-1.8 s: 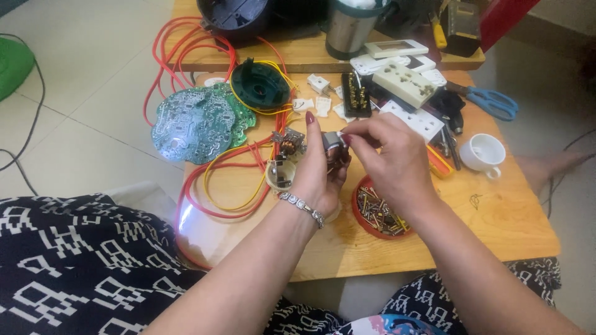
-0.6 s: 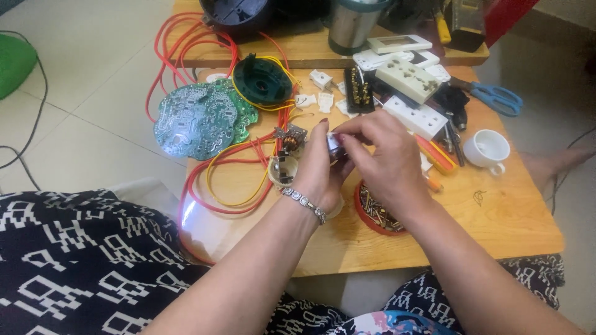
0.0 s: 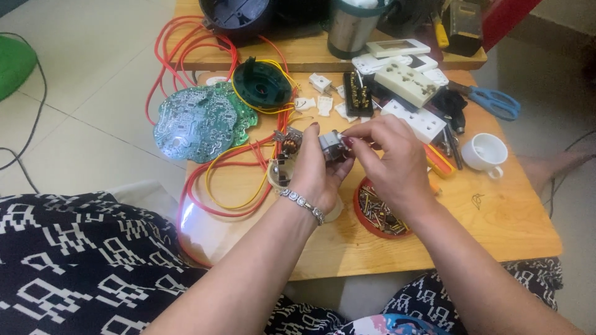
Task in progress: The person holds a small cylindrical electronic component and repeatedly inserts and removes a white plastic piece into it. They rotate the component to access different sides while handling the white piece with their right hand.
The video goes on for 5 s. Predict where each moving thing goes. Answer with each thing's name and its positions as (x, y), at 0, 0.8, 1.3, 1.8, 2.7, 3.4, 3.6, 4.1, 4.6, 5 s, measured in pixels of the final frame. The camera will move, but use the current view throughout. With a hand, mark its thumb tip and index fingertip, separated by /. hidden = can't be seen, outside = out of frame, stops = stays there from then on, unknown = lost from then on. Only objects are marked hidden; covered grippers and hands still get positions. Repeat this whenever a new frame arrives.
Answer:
left hand: (316, 116)/(332, 134) (322, 116)/(340, 137) (317, 113)/(336, 138) (304, 110)/(339, 137) (300, 107)/(334, 137) (300, 111)/(340, 138) (301, 110)/(341, 139) (303, 110)/(340, 138) (305, 106)/(338, 137) (305, 105)/(341, 136)
right hand: (353, 139)/(344, 133) (357, 135)/(350, 130) (343, 136)/(334, 131) (347, 135)/(341, 128) (354, 134)/(345, 131) (346, 135)/(340, 122) (357, 130)/(347, 123) (357, 130)/(347, 122) (364, 128)/(351, 122) (363, 128)/(350, 124)

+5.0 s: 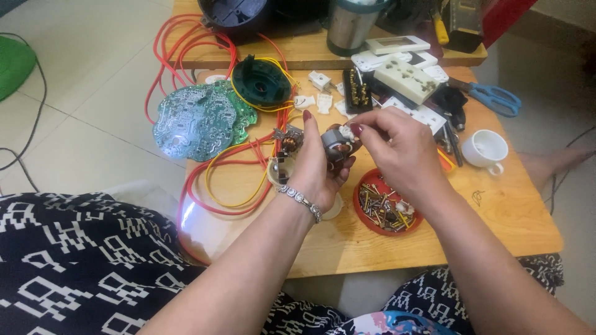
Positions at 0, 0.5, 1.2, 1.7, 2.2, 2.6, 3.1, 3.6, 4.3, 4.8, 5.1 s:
left hand: (305, 103)/(341, 135) (303, 105)/(341, 135) (306, 106)/(341, 135) (305, 100)/(340, 129) (310, 100)/(338, 134) (309, 104)/(338, 136) (313, 105)/(342, 137) (311, 102)/(338, 137) (307, 104)/(334, 139) (323, 103)/(343, 138) (323, 104)/(346, 137)
right hand: (364, 126)/(350, 122) (361, 131)/(349, 126) (350, 133)/(345, 128) (359, 134)/(354, 130) (354, 132)/(348, 130) (354, 137)/(347, 133) (355, 134)/(347, 130) (362, 130)/(352, 127) stops

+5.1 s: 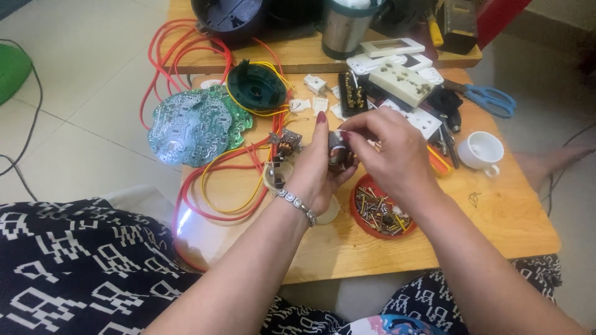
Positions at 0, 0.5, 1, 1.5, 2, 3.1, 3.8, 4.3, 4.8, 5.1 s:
small gray motor stator with copper coils: (338, 150) (338, 149) (335, 144) (332, 139) (330, 147) (334, 147) (335, 148) (331, 147) (332, 150) (331, 154)
small white piece: (339, 135) (344, 135) (347, 137) (347, 131) (335, 134) (342, 132) (335, 135) (330, 139) (333, 139) (327, 144)
left hand: (318, 107)/(342, 139) (322, 103)/(336, 134) (315, 99)/(334, 128) (313, 97)/(331, 129) (314, 103)/(334, 135) (315, 103)/(336, 135) (323, 104)/(337, 135) (321, 109)/(336, 137) (325, 107)/(339, 138) (316, 111)/(339, 142)
right hand: (355, 131)/(343, 127) (354, 134)/(346, 128) (357, 137)/(350, 133) (357, 133)/(351, 128) (345, 134)/(339, 127) (351, 131)/(347, 127) (344, 135)/(340, 128) (340, 135)/(336, 129) (343, 139)/(339, 133) (335, 142)/(332, 136)

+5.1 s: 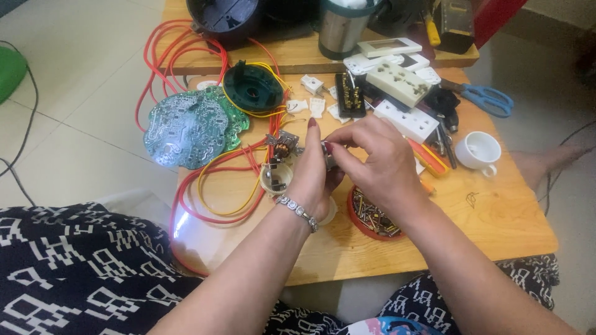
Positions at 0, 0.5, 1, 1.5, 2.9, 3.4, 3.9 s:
small white piece: (325, 146) (331, 142) (334, 137) (333, 137) (332, 141) (336, 139) (336, 136)
left hand: (314, 113)/(338, 144) (315, 120)/(338, 146) (324, 107)/(345, 136) (319, 107)/(341, 135) stops
right hand: (333, 144)/(329, 138) (340, 139)/(337, 134) (345, 137)/(339, 130) (342, 138)/(338, 131) (342, 140)/(337, 137) (346, 140)/(340, 134) (347, 135)/(340, 130)

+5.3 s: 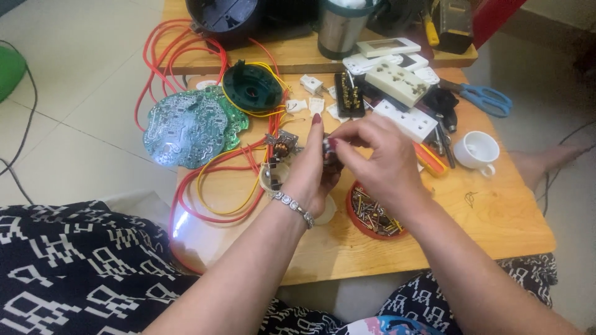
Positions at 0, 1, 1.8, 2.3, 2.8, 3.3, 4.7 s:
small white piece: (326, 144) (327, 143) (325, 146) (326, 141) (329, 142) (340, 138) (334, 141)
left hand: (318, 112)/(339, 143) (309, 112)/(331, 142) (311, 112)/(334, 144) (302, 107)/(327, 139) (307, 111)/(334, 142) (308, 104)/(332, 139) (326, 121)/(337, 140)
right hand: (337, 143)/(333, 136) (338, 144)/(330, 136) (338, 146)/(328, 137) (343, 144)/(331, 136) (344, 142)/(331, 136) (354, 135)/(342, 127) (347, 137)/(341, 132)

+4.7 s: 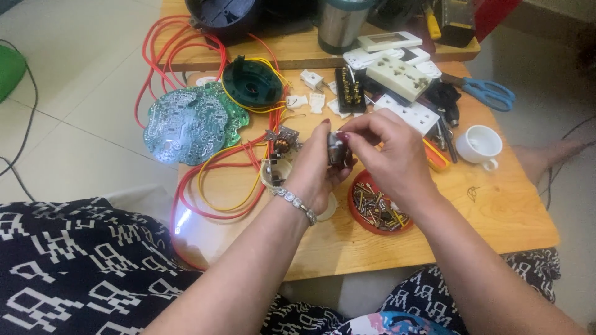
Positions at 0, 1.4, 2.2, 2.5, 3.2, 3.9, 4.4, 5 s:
small white piece: (335, 139) (338, 136) (352, 126) (351, 126) (335, 138) (337, 136) (347, 132) (334, 134)
left hand: (327, 119)/(338, 138) (319, 120)/(338, 140) (317, 113)/(340, 136) (317, 112)/(339, 137) (312, 112)/(334, 136) (307, 109)/(330, 132) (316, 99)/(334, 132) (323, 109)/(339, 136)
right hand: (348, 134)/(342, 129) (349, 134)/(343, 129) (363, 125)/(356, 121) (363, 130)/(354, 125) (345, 136)/(339, 134) (349, 133)/(343, 132) (357, 131)/(351, 128) (347, 132)/(341, 129)

